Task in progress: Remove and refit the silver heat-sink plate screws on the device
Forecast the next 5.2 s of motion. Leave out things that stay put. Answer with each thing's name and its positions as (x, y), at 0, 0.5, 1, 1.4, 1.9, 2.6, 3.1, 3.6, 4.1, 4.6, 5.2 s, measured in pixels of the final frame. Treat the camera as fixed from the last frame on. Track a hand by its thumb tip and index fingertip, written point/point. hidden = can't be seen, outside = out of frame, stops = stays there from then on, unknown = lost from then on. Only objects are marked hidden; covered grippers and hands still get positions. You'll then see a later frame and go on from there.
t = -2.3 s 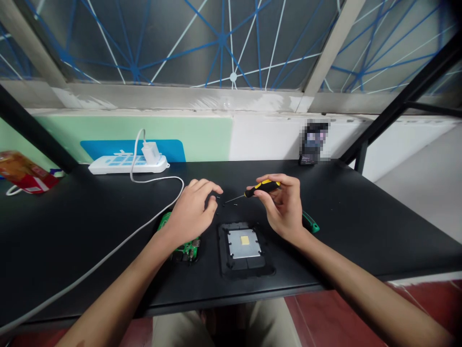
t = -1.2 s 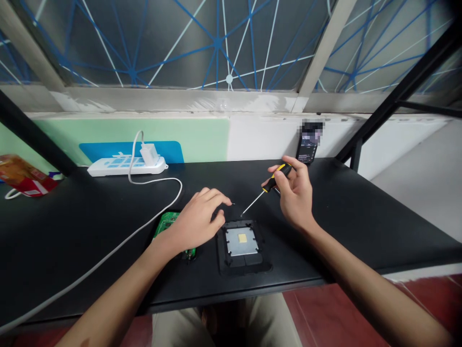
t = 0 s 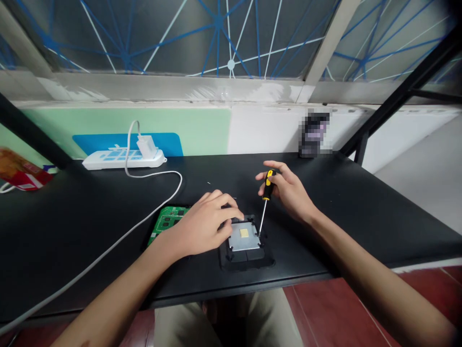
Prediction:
black and yellow screwdriver: (268, 193) (265, 197) (263, 197) (263, 197) (278, 196) (292, 207) (293, 208) (295, 208) (294, 210) stops
left hand: (228, 220)/(243, 222) (239, 241)/(256, 246) (242, 247)/(258, 249) (243, 249)/(258, 250) (244, 248)/(257, 249) (244, 249)/(257, 250) (244, 249)/(258, 250) (244, 248)/(257, 249) (244, 248)/(258, 249) (244, 248)/(258, 249) (257, 267)/(258, 249)
right hand: (268, 176)/(264, 165) (263, 179)/(259, 169) (261, 181)/(257, 171) (260, 181)/(257, 171) (279, 176)/(280, 164) (298, 192)/(305, 180) (298, 194)/(307, 181) (301, 194)/(310, 180) (302, 197)/(313, 182) (302, 197)/(313, 185) (301, 200)/(314, 186)

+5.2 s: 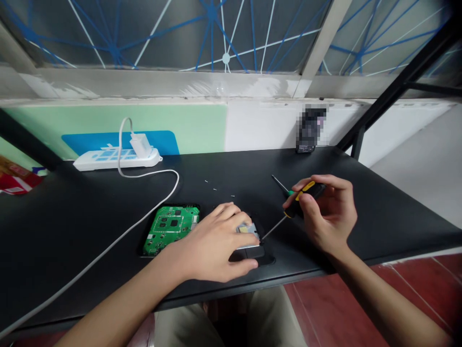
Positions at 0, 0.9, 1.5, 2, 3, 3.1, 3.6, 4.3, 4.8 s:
black and yellow screwdriver: (293, 208) (292, 208) (279, 211) (275, 217) (277, 213) stops
left hand: (257, 265)/(257, 247) (260, 281)/(258, 250) (257, 278)/(254, 240) (245, 280)/(250, 210) (247, 273)/(245, 212) stops
right hand: (301, 196)/(314, 181) (297, 198)/(313, 181) (279, 209)/(293, 180) (291, 217)/(278, 186) (275, 212)/(290, 179) (278, 216)/(290, 190) (270, 215)/(293, 187) (277, 212)/(296, 186) (277, 212)/(294, 186)

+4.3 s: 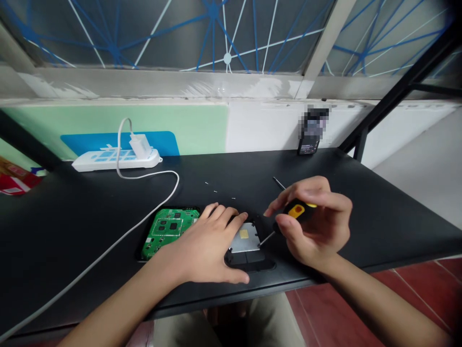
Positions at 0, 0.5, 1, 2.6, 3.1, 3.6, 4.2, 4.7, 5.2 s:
right hand: (279, 217)/(301, 191) (280, 217)/(298, 191) (295, 217)/(292, 186) (275, 221)/(299, 199) (283, 216)/(296, 186) (300, 220)/(288, 191) (285, 221)/(290, 194) (297, 222)/(290, 191) (275, 233)/(303, 206)

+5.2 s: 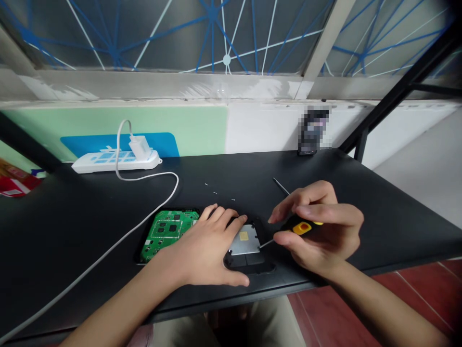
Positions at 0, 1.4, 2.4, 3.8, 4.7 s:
right hand: (274, 235)/(302, 209) (285, 228)/(303, 206) (281, 226)/(304, 208) (272, 229)/(298, 209) (277, 221)/(297, 201)

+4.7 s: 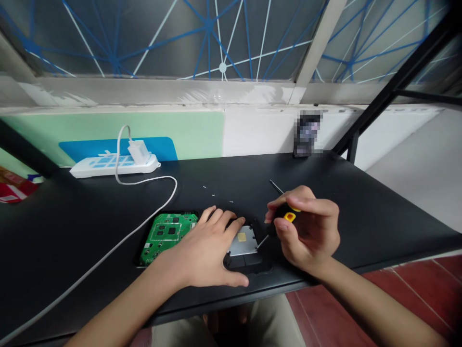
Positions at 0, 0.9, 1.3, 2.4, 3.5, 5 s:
black and yellow screwdriver: (278, 221) (276, 222) (283, 204) (260, 196) (268, 179) (248, 188)
left hand: (247, 284)/(247, 221) (248, 285)/(247, 222) (249, 284)/(248, 221) (207, 217)/(210, 201) (231, 286)/(224, 223) (232, 284)/(224, 231)
right hand: (273, 221)/(290, 201) (269, 229)/(288, 204) (286, 192)/(298, 166) (249, 190)/(252, 182) (263, 165)/(271, 147) (252, 183)/(267, 169)

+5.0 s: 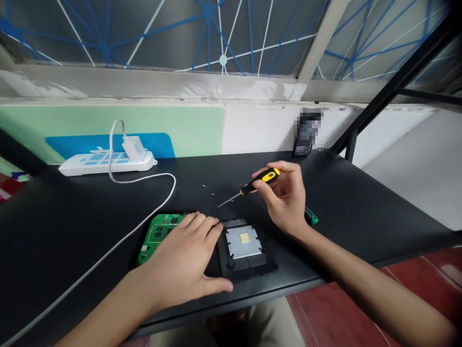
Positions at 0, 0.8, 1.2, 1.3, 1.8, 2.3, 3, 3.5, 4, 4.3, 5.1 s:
black and yellow screwdriver: (250, 187) (251, 196) (250, 196) (250, 196) (251, 196) (252, 195) (253, 195) (261, 201) (261, 201) (262, 202) (267, 208)
small black screw: (218, 206) (230, 236) stops
left hand: (234, 287)/(224, 231) (230, 279)/(225, 224) (231, 279)/(225, 224) (230, 279)/(225, 224) (231, 276)/(225, 240) (231, 275)/(229, 240) (232, 274)/(229, 242) (234, 275)/(229, 244) (234, 275)/(228, 245) (234, 275)/(229, 245) (233, 271)/(229, 243)
right hand: (255, 182)/(270, 168) (253, 179)/(255, 172) (252, 180)/(254, 172) (252, 181)/(254, 172) (252, 181)/(255, 172) (253, 181)/(256, 172) (254, 180)/(258, 171) (266, 184)/(272, 176) (267, 187)/(274, 179) (267, 187)/(274, 179) (274, 197)/(286, 185)

